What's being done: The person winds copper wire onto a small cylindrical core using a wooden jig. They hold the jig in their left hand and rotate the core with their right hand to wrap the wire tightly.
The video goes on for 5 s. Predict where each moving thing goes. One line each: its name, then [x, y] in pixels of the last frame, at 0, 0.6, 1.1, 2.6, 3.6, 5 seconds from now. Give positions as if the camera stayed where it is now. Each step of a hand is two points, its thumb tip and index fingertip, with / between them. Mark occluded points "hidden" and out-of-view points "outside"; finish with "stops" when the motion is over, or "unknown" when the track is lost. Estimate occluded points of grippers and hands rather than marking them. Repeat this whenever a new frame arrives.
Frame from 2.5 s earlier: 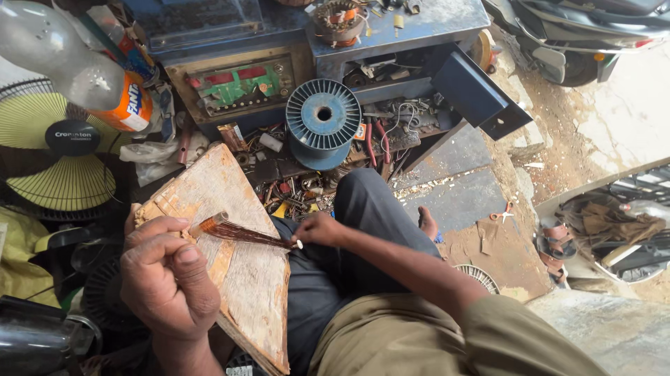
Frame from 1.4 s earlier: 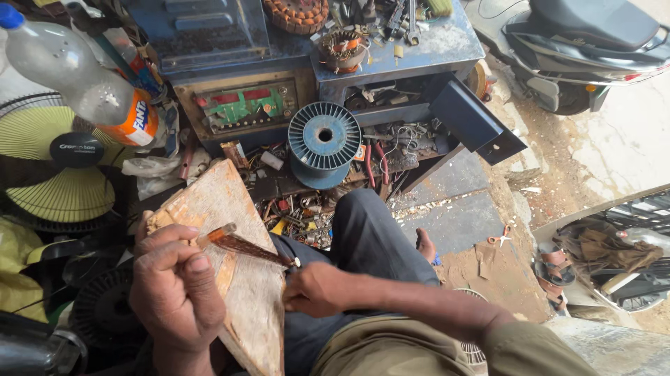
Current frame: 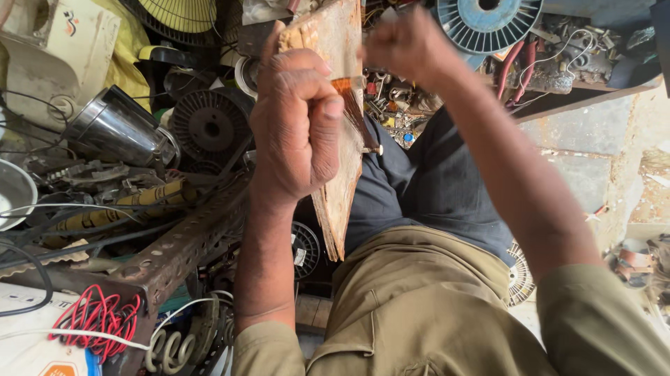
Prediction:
wooden winding jig with pegs: [335, 131] [335, 127] [330, 123] [337, 122] [320, 114] [339, 118]
copper wire coil: [355, 115] [357, 112] [358, 111] [343, 92] [342, 109] [354, 107]
left hand: [334, 98]/[330, 93] [339, 84]/[334, 84] [329, 85]/[322, 82] [330, 89]/[323, 87] [300, 81]/[295, 75] [329, 86]/[323, 82]
right hand: [362, 56]/[373, 56] [382, 85]/[381, 89] [382, 157]/[383, 155] [369, 132]/[372, 121] [376, 158]/[383, 158] [346, 37]/[350, 38]

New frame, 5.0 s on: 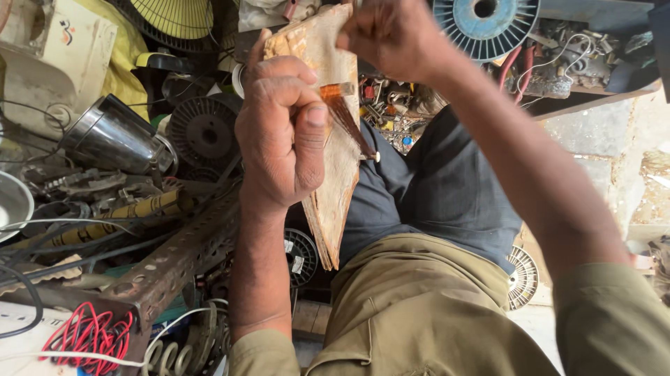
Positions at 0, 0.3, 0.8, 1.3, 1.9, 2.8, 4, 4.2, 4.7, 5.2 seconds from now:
wooden winding jig with pegs: [330, 134] [319, 134] [317, 138] [320, 136] [329, 140] [323, 136] [310, 136] [318, 136] [324, 130] [311, 136]
left hand: [319, 102]/[313, 98] [303, 103]/[297, 97] [301, 100]/[293, 96] [306, 91]/[301, 87] [320, 101]/[317, 99] [312, 100]/[309, 95] [298, 91]/[296, 90] [305, 91]/[306, 91] [304, 102]/[302, 102] [289, 99]/[287, 97]
right hand: [340, 47]/[344, 47] [379, 139]/[375, 136] [376, 144]/[381, 149] [380, 162]/[384, 158] [341, 47]/[352, 55] [348, 55]/[356, 67] [379, 162]/[376, 158] [380, 195]/[378, 192] [369, 80]/[353, 65] [372, 132]/[377, 131]

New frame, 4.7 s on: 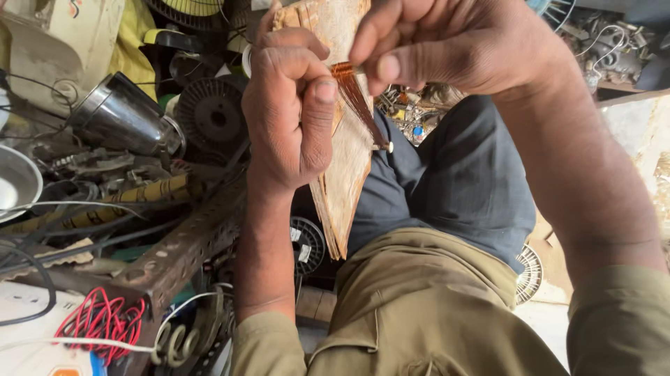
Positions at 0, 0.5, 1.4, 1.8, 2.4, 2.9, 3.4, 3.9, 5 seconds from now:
wooden winding jig with pegs: [340, 125] [326, 131] [327, 122] [346, 126] [330, 124] [345, 131] [353, 136] [342, 129] [355, 130]
copper wire coil: [359, 104] [350, 114] [343, 118] [353, 99] [345, 114] [357, 118] [361, 102] [356, 116] [367, 107]
left hand: [321, 96]/[319, 95] [307, 92]/[303, 89] [305, 95]/[294, 87] [338, 101]/[332, 99] [309, 98]/[302, 90] [333, 104]/[328, 100] [349, 104]/[342, 102] [330, 101]/[325, 97] [349, 99]/[339, 98]
right hand: [389, 75]/[373, 59] [381, 128]/[386, 128] [383, 155]/[383, 150] [390, 136]/[386, 141] [382, 199]/[375, 195] [361, 97]/[374, 104] [396, 125]/[395, 128] [382, 163]/[380, 161] [397, 183]/[395, 181]

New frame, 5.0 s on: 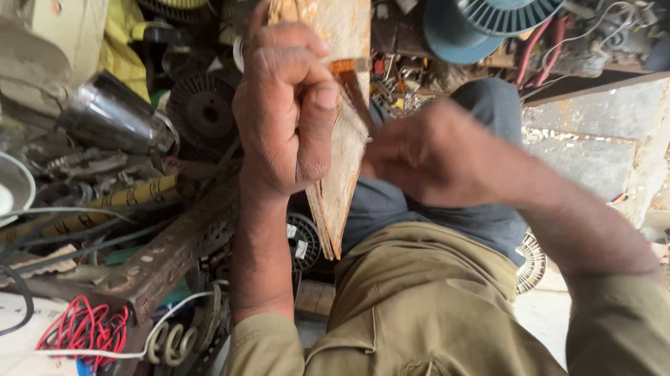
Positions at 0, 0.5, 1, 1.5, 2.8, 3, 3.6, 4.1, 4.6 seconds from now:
wooden winding jig with pegs: [337, 120] [321, 124] [311, 127] [326, 126] [323, 125] [314, 116] [322, 121] [327, 120] [317, 119]
copper wire coil: [354, 94] [343, 103] [339, 101] [347, 108] [344, 108] [337, 97] [341, 106] [329, 82] [339, 103]
left hand: [328, 87]/[319, 86] [299, 97]/[298, 88] [288, 89]/[286, 82] [307, 101]/[299, 91] [306, 98]/[303, 92] [284, 79]/[281, 74] [298, 91]/[293, 88] [307, 83]/[299, 75] [291, 84]/[282, 73]
right hand: [390, 173]/[388, 171] [382, 119]/[388, 121] [425, 96]/[415, 115] [357, 71]/[367, 42] [366, 80]/[374, 87] [380, 155]/[380, 151] [362, 85]/[367, 88] [374, 131]/[372, 131] [388, 128]/[388, 128]

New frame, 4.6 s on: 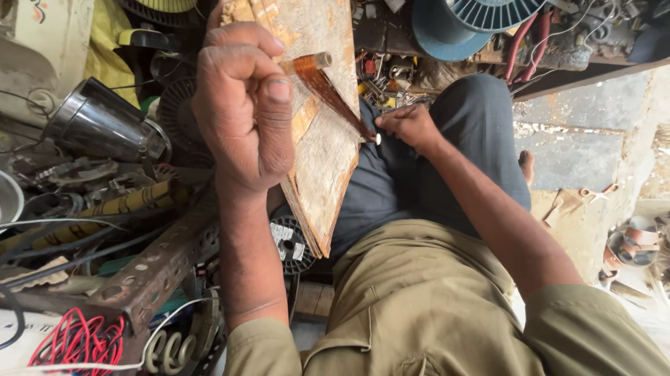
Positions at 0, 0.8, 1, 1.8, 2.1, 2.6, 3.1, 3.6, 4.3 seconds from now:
wooden winding jig with pegs: [309, 115] [300, 118] [310, 118] [315, 113] [312, 115] [317, 112] [306, 116] [317, 112] [325, 114]
copper wire coil: [331, 98] [330, 97] [327, 92] [326, 80] [335, 99] [329, 82] [336, 98] [336, 98] [342, 99]
left hand: [280, 80]/[270, 69] [274, 82]/[268, 74] [285, 84]/[281, 71] [296, 79]/[288, 75] [288, 86]/[280, 78] [298, 77]/[289, 72] [284, 84]/[277, 76] [296, 87]/[289, 83] [303, 88]/[296, 83]
right hand: [381, 123]/[381, 123] [372, 175]/[368, 175] [370, 161]/[363, 159] [369, 135]/[364, 130] [357, 69]/[368, 72] [370, 141]/[360, 143] [379, 165]/[375, 163] [349, 63]/[351, 64] [343, 30]/[352, 30]

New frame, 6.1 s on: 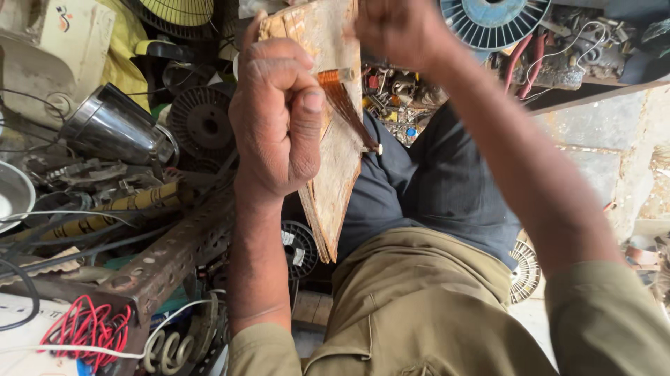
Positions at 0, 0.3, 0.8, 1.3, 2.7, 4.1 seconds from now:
wooden winding jig with pegs: [329, 123] [316, 119] [331, 124] [324, 118] [311, 121] [328, 118]
left hand: [316, 89]/[311, 83] [297, 82]/[291, 76] [322, 90]/[317, 88] [313, 83]/[304, 77] [285, 86]/[280, 79] [312, 90]/[308, 84]
right hand: [360, 54]/[360, 55] [376, 166]/[376, 162] [346, 56]/[358, 63] [369, 176]/[369, 172] [372, 138]/[376, 135] [354, 74]/[370, 75]

